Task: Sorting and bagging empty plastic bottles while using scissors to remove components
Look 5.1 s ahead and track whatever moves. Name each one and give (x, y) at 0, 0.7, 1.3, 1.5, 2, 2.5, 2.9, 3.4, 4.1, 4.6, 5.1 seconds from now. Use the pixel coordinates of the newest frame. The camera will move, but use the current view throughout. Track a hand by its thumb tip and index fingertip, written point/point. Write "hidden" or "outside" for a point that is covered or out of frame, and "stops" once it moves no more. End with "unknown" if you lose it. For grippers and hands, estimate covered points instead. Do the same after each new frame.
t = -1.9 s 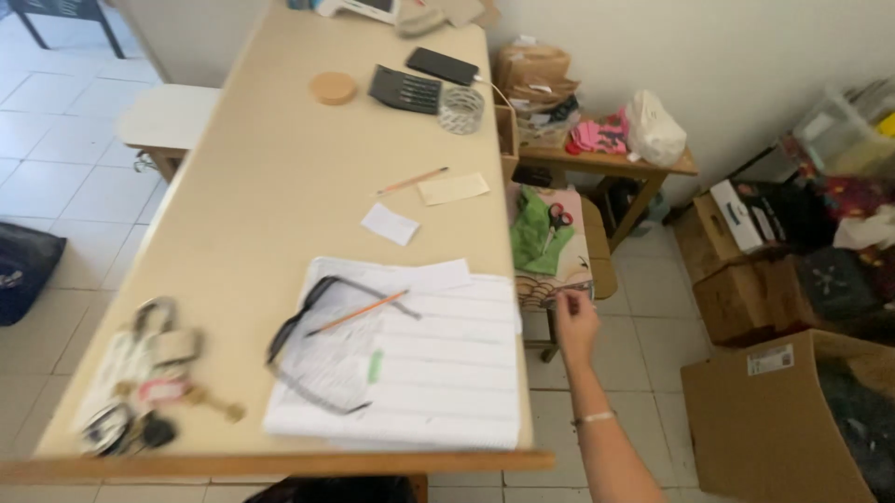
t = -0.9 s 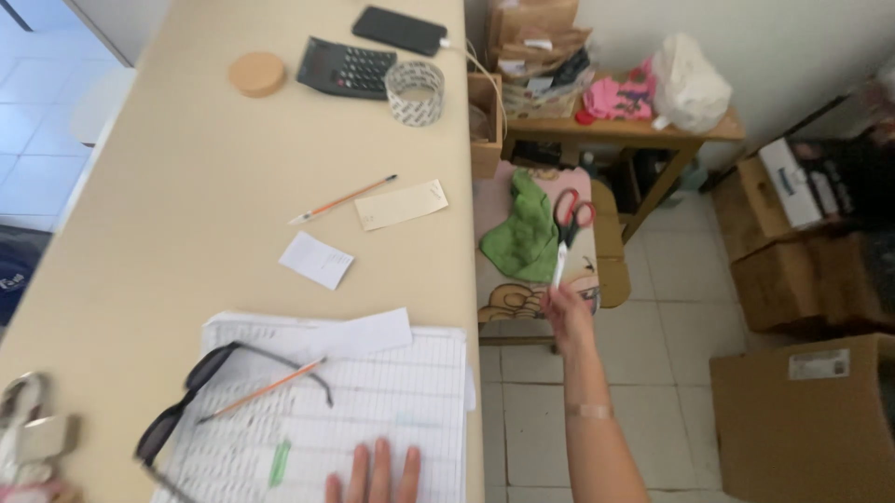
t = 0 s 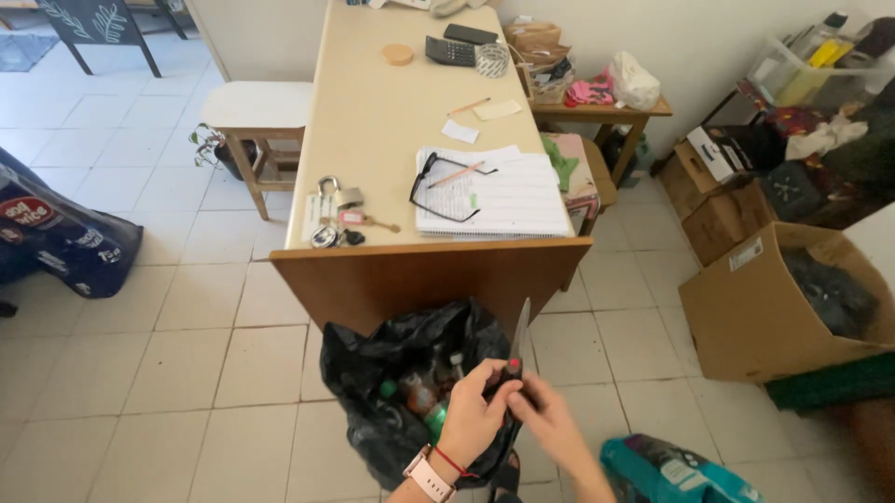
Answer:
red and black scissors: (513, 366) (517, 444) (563, 465) (556, 466) (472, 461) (449, 473) (497, 410) (480, 384) (585, 420) outside outside
clear bottle with green cap: (429, 409) (429, 409) (428, 418) (429, 392) (406, 365) (400, 378) (417, 404) (422, 419) (471, 470) outside outside
green bottle label: (438, 419) (438, 419) (439, 436) (442, 407) (410, 357) (405, 367) (426, 391) (434, 404) (490, 450) outside (793, 497)
left hand: (515, 377)/(513, 373) (508, 448)/(521, 445) (417, 432)/(455, 402) (425, 410)/(442, 389) (394, 350)/(422, 329) (390, 360)/(419, 332) (411, 379)/(455, 389) (438, 409)/(440, 379) (481, 477)/(489, 425) outside outside
right hand: (520, 385)/(517, 371) (512, 490)/(506, 459) outside/(560, 471) outside/(553, 470) outside/(476, 448) outside/(453, 455) (475, 432)/(501, 392) (468, 408)/(489, 384) (554, 436)/(577, 427) outside outside

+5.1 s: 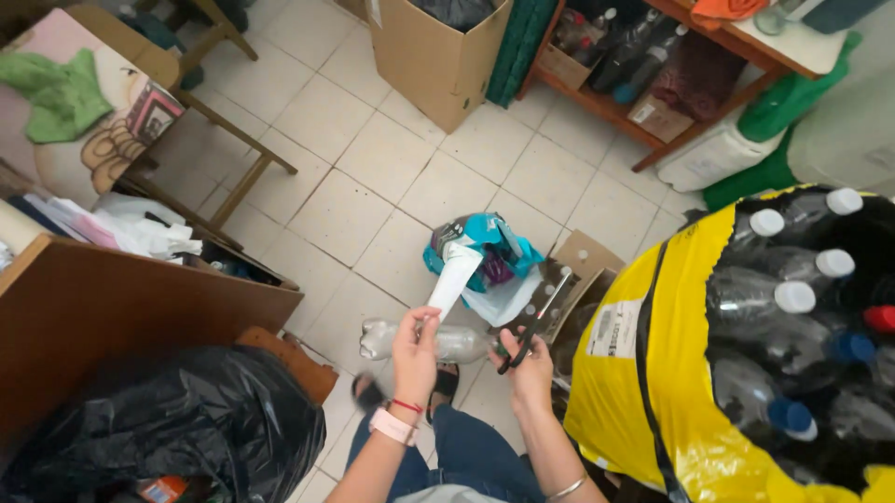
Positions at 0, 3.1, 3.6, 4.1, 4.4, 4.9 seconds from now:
red and black scissors: (533, 324) hidden hidden (382, 39) (333, 156) (111, 198)
clear bottle with green cap: (436, 342) hidden hidden (369, 25) (362, 128) (216, 220)
black plastic bag: hidden hidden hidden outside outside (314, 118)
left hand: (433, 319)/(438, 315) outside outside outside outside (404, 140)/(395, 155)

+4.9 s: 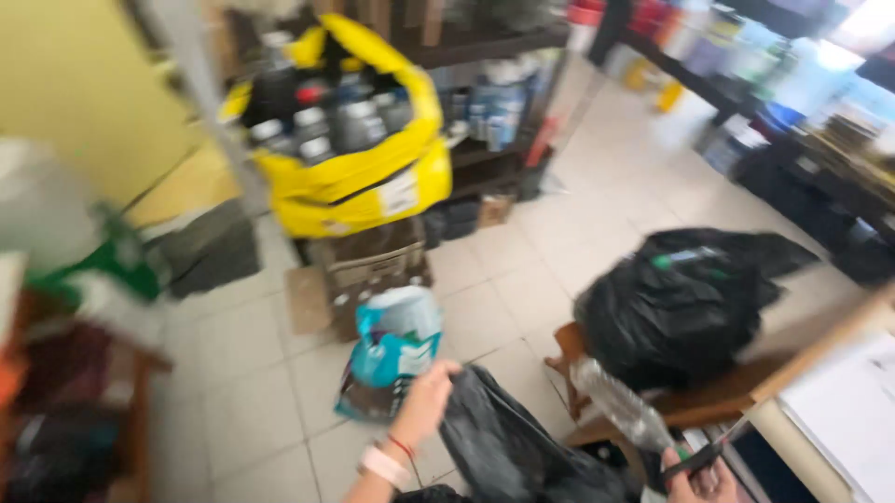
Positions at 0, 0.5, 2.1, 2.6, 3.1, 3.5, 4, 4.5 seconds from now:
red and black scissors: (710, 451) (681, 307) (704, 172) (586, 222) (569, 309) (550, 403) outside outside
clear bottle with green cap: (625, 409) (619, 330) hidden hidden hidden hidden hidden hidden
black plastic bag: (517, 447) (553, 303) (666, 188) (574, 252) (523, 299) (602, 384) (680, 490) outside
left hand: (448, 380)/(463, 369) (584, 232)/(589, 238) (646, 178)/(642, 178) unknown
right hand: (669, 451)/(710, 447) (644, 345)/(670, 335) (656, 197)/(678, 217) (558, 252)/(554, 261) unknown

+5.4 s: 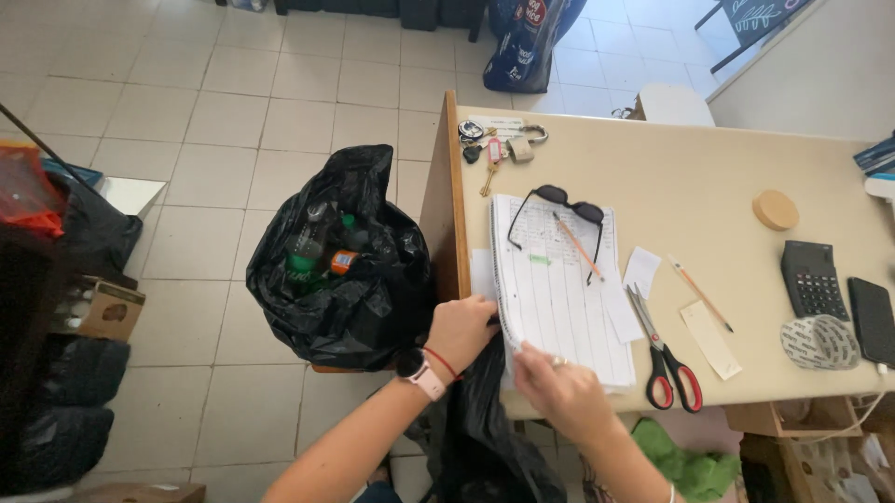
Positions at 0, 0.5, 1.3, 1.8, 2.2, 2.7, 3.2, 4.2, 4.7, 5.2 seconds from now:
red and black scissors: (659, 349) (659, 349) (660, 347) (677, 411) (549, 397) (352, 375) (239, 360) (69, 490) outside (42, 502)
clear Fanta bottle with orange cap: (344, 261) (344, 261) (344, 261) (344, 264) (352, 273) (332, 224) (304, 353) (250, 482) (242, 490) (229, 492)
orange Fanta label: (341, 261) (341, 261) (341, 261) (342, 263) (336, 256) (326, 245) (289, 347) (242, 473) (232, 482) (219, 485)
black plastic bag: (482, 433) (437, 412) stops
left hand: (498, 326)/(489, 321) (452, 319)/(446, 298) (337, 406)/(313, 361) (341, 271)/(345, 261) (375, 284)/(397, 277) (334, 223)/(354, 213) (295, 348)/(309, 357) (243, 472)/(255, 486) (244, 471)/(240, 494) (243, 465)/outside
right hand: (523, 364)/(521, 353) (497, 394)/(495, 384) (665, 374)/(679, 361) (638, 434)/(635, 446) unknown

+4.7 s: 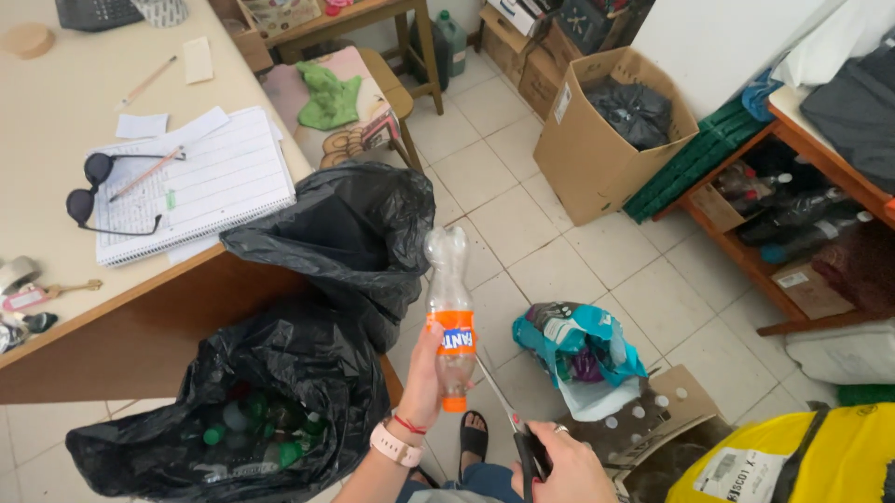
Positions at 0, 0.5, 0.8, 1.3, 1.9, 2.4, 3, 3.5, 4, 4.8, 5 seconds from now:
red and black scissors: (519, 429) (517, 436) (515, 420) (576, 353) (624, 374) (627, 366) (624, 356) (628, 377) (611, 423) (642, 434) (698, 441)
clear Fanta bottle with orange cap: (450, 320) (453, 323) (462, 331) (524, 368) (562, 383) (580, 369) (578, 357) (593, 362) (557, 387) (582, 390) (633, 391)
orange Fanta label: (452, 333) (454, 336) (462, 348) (500, 395) (537, 395) (551, 387) (551, 370) (556, 367) (530, 382) (534, 364) (530, 345)
left hand: (438, 326)/(459, 326) (431, 325)/(469, 324) (442, 335)/(477, 338) (500, 390)/(504, 356) (528, 370)/(530, 372) (561, 392)/(554, 360) (518, 360)/(525, 364) (561, 396)/(564, 357) (532, 413)/(544, 372) (528, 339)/(520, 366) (526, 319)/(531, 338)
right hand: (518, 466)/(523, 425) (513, 473)/(517, 428) (510, 455)/(514, 410) (544, 366)/(555, 350) (589, 376)/(591, 353) (596, 364)/(603, 345) (597, 346)/(607, 340) (598, 358)/(609, 362) (582, 389)/(583, 394) (589, 398)/(614, 397) (643, 405)/(654, 409)

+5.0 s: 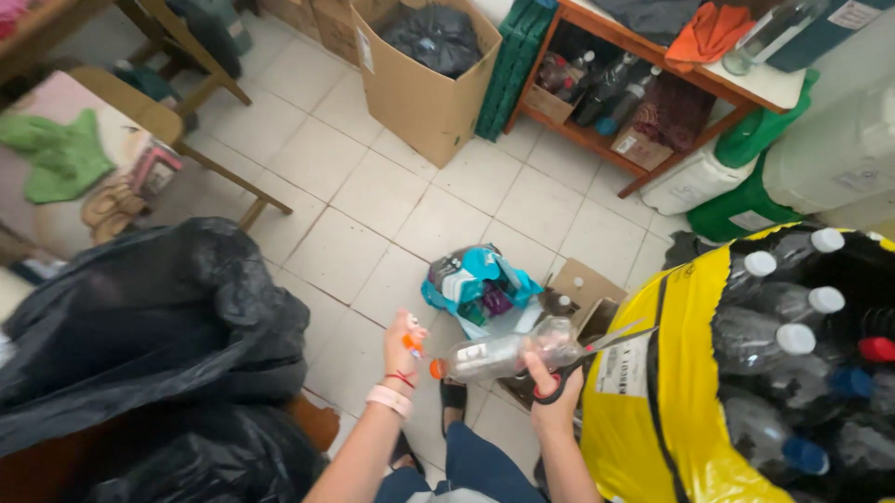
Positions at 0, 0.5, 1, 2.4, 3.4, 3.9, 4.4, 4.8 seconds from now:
red and black scissors: (579, 362) (615, 358) (617, 375) (568, 306) (554, 304) (558, 310) (535, 332) (528, 314)
clear Fanta bottle with orange cap: (506, 354) (561, 348) (562, 363) (495, 283) (495, 291) (481, 292) stops
orange Fanta label: (413, 337) (476, 316) (481, 297) hidden hidden hidden hidden hidden
left hand: (403, 308)/(416, 323) (480, 314)/(483, 313) (484, 318)/(490, 295) (520, 346)/(471, 278) (510, 344)/(467, 287) (479, 320)/(476, 289) (498, 325)/(464, 284) (499, 325)/(466, 286)
right hand: (525, 352)/(537, 349) (564, 352)/(598, 339) (562, 369)/(601, 357) (519, 327)/(541, 295) (516, 330)/(532, 297) (517, 328)/(535, 301) (500, 335)/(520, 308) (504, 329)/(520, 298)

